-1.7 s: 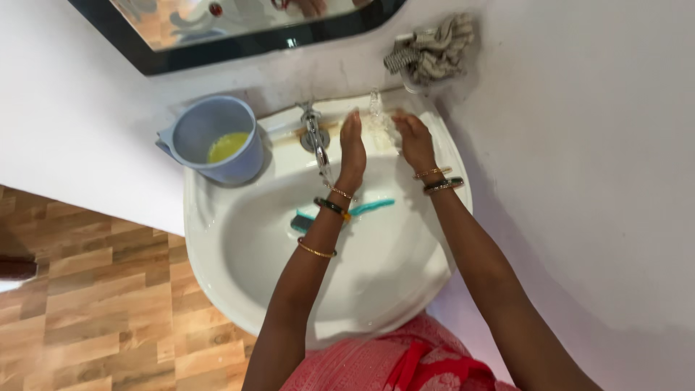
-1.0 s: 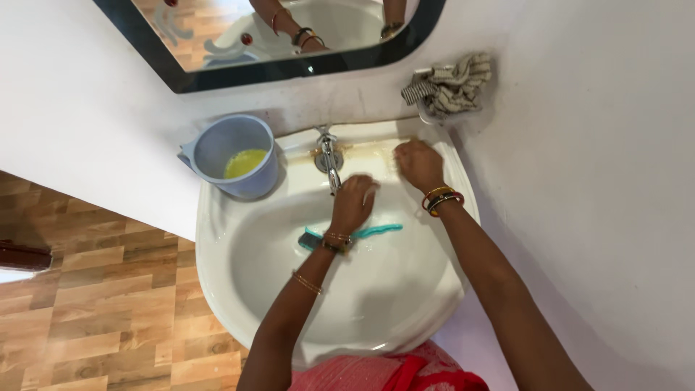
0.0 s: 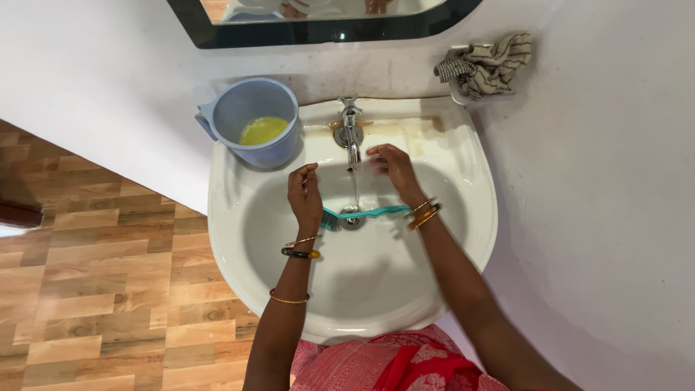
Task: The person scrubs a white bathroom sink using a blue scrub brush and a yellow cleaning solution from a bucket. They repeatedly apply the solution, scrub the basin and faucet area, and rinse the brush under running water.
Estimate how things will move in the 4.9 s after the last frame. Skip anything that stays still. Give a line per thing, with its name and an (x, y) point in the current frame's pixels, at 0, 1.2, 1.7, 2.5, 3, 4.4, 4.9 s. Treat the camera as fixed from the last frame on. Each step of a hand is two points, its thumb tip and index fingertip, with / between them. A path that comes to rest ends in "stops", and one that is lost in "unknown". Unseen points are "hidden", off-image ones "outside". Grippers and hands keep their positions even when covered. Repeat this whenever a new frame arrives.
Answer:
light blue plastic mug: (256, 122) (256, 122) (241, 123) (152, 131) (159, 136) (195, 130) (229, 124)
left hand: (312, 173)/(316, 166) (285, 157)/(233, 142) (256, 154)/(227, 146) (172, 177)/(136, 170) (174, 184)/(139, 173) (195, 177)/(165, 164) (228, 168)/(200, 152)
right hand: (376, 152)/(372, 151) (365, 156)/(372, 130) (301, 209)/(300, 180) (248, 157)/(246, 141) (263, 169)/(269, 144) (273, 164)/(275, 144) (281, 197)/(272, 192)

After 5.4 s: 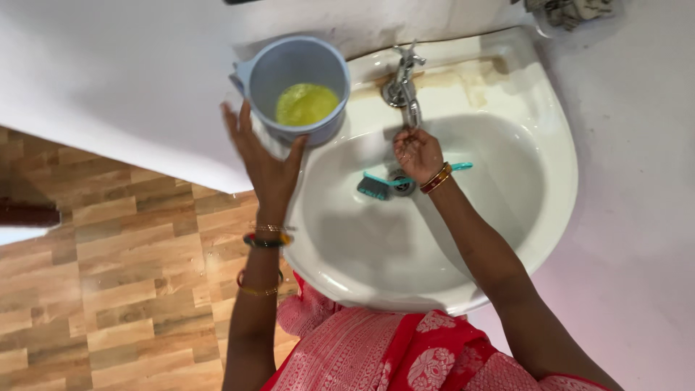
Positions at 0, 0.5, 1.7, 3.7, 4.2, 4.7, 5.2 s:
teal scrub brush: (406, 180) (406, 180) (406, 180) (481, 196) (550, 178) (508, 205) (539, 138)
left hand: (301, 134)/(253, 106) (415, 162)/(419, 171) (438, 47)/(419, 30) (384, 101)/(384, 103) (373, 103)/(375, 101) (373, 105)/(369, 87) (373, 110)/(374, 81)
right hand: (411, 129)/(410, 131) (392, 139)/(389, 155) (395, 126)/(386, 131) (440, 195)/(440, 182) (484, 210)/(490, 198) (450, 230)/(452, 210) (490, 136)/(479, 119)

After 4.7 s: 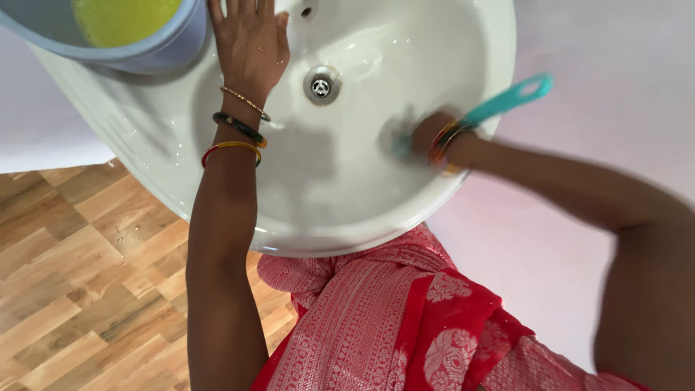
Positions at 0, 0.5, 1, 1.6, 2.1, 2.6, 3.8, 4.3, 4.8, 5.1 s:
teal scrub brush: (476, 116) (498, 21) outside (414, 35) (379, 41) (343, 77) (334, 119) (312, 140) (291, 93) (295, 111)
left hand: (281, 16)/outside (283, 23)/outside (290, 17)/outside (296, 4)/outside (297, 1)/outside (311, 16)/outside (241, 180)/(208, 156) (238, 171)/(209, 151) (243, 154)/(213, 141) (247, 146)/(216, 137)
right hand: (413, 157)/(409, 131) (437, 27)/(420, 6) (395, 13)/(374, 5) (350, 46)/(330, 46) (326, 63)/(302, 46) (290, 99)/(278, 89) (311, 146)/(287, 136) (299, 148)/(276, 143) (292, 117)/(272, 99) (297, 123)/(277, 106)

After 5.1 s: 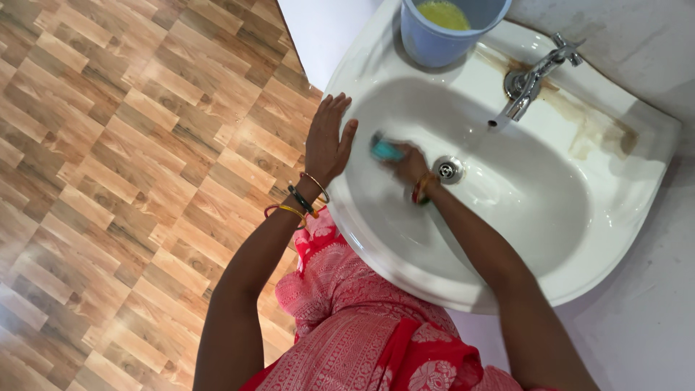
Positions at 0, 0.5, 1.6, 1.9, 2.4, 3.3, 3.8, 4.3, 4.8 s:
teal scrub brush: (395, 155) (413, 179) (425, 179) (400, 185) (412, 179) (525, 215) (517, 194) (532, 188) (539, 190)
chrome cross-shaped tap handle: (568, 49) (568, 49) (568, 49) (568, 49) (568, 49) (568, 49) (568, 49) (568, 49) (537, 54)
left hand: (354, 121)/(348, 100) (356, 122)/(351, 102) (353, 117)/(348, 101) (353, 117)/(348, 100) (354, 110)/(349, 93) (355, 108)/(353, 95) (363, 116)/(359, 102) (519, 103)/(541, 61) (540, 60)/(529, 57)
right hand: (388, 161)/(391, 140) (385, 139)/(386, 134) (393, 140)/(396, 139) (375, 155)/(376, 146) (403, 184)/(407, 171) (461, 209)/(465, 187) (463, 182)/(467, 165) (473, 165)/(478, 154) (486, 160)/(483, 162)

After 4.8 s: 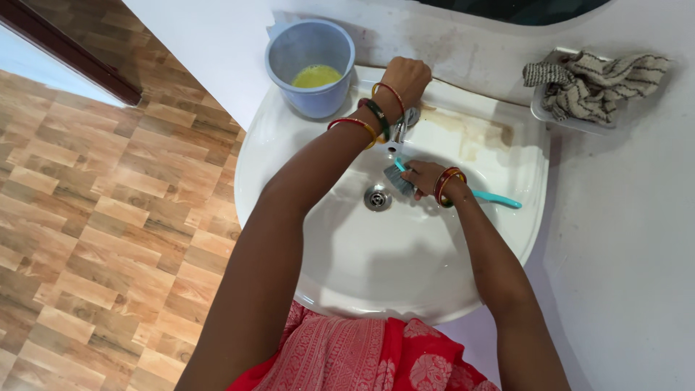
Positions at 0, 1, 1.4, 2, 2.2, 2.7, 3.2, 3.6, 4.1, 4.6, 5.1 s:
teal scrub brush: (458, 190) (414, 175) (415, 208) (416, 203) (416, 202) (411, 201) (440, 202) (433, 196) (434, 198) (436, 197) (433, 192)
left hand: (425, 82)/(417, 82) (380, 165)/(382, 164) (379, 166)/(389, 171) (376, 167)/(389, 170) (373, 162)/(389, 167) (367, 157)/(388, 168) (398, 169)/(379, 142) (458, 105)/(435, 63) (426, 91)/(416, 61) (409, 87)/(429, 62) (393, 138)/(404, 110)
right hand: (404, 174)/(407, 176) (407, 164)/(402, 149) (410, 165)/(405, 158) (413, 163)/(409, 156) (411, 163)/(409, 156) (408, 169)/(408, 170) (418, 204)/(415, 174) (421, 205)/(419, 192) (424, 205)/(423, 194) (423, 205)/(422, 194) (419, 195)/(422, 196)

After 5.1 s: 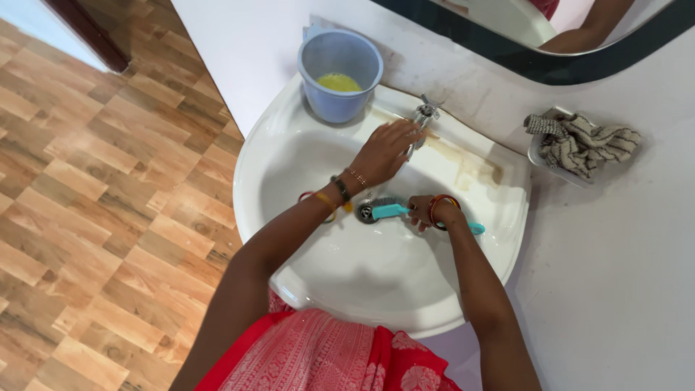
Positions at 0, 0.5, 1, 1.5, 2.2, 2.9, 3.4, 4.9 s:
light blue plastic mug: (339, 74) (339, 74) (339, 74) (339, 74) (339, 74) (339, 74) (339, 74) (298, 81)
teal scrub brush: (424, 214) (393, 220) (388, 231) (408, 234) (429, 217) (486, 178) (482, 181) (396, 169)
left hand: (403, 155)/(420, 131) (308, 178)/(310, 160) (298, 156)/(287, 127) (319, 120)/(289, 78) (326, 116)/(294, 73) (326, 118)/(299, 76) (327, 120)/(295, 76) (274, 109)/(258, 86)
right hand: (411, 214)/(412, 215) (394, 231)/(394, 216) (405, 260)/(399, 232) (417, 267)/(422, 247) (433, 253)/(445, 236) (485, 202)/(487, 193) (470, 212)/(478, 194) (423, 204)/(411, 181)

